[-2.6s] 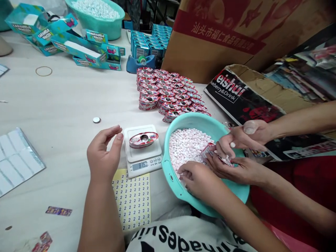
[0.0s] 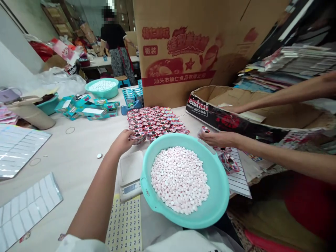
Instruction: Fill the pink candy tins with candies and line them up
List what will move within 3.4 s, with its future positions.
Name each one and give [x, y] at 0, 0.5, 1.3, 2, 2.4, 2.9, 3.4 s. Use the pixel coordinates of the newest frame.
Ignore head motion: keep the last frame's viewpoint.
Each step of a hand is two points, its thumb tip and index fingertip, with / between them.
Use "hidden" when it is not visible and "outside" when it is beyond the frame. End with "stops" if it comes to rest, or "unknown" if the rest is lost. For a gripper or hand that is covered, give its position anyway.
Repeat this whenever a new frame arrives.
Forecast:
left hand: [135, 140]/[136, 134] [131, 142]/[129, 137] [113, 192]/[109, 185] [115, 192]/[111, 186] [116, 192]/[111, 186] [114, 192]/[112, 188] [113, 193]/[112, 189]

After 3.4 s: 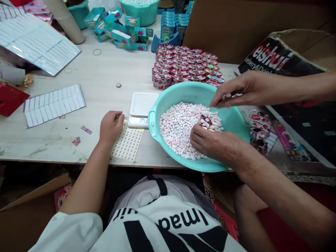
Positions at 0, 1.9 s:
left hand: [123, 116]/[123, 114] [177, 168]/[187, 139]
right hand: [202, 140]/[196, 149] [209, 185]/[229, 161]

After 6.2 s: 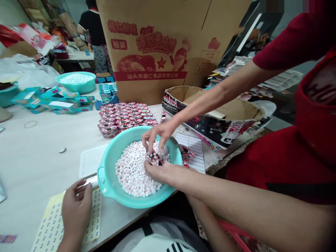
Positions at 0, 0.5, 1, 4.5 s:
left hand: [92, 183]/[85, 179] [93, 183]/[87, 180] [92, 183]/[87, 180] [130, 181]/[132, 180]

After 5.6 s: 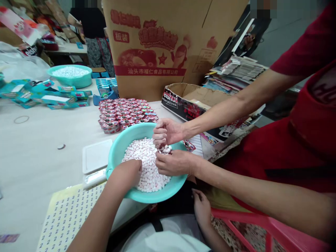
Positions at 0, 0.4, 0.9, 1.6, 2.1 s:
right hand: [196, 191]/[192, 190] [196, 190]/[189, 189] [192, 185]/[191, 190] [195, 182]/[192, 186] [202, 187]/[194, 189]

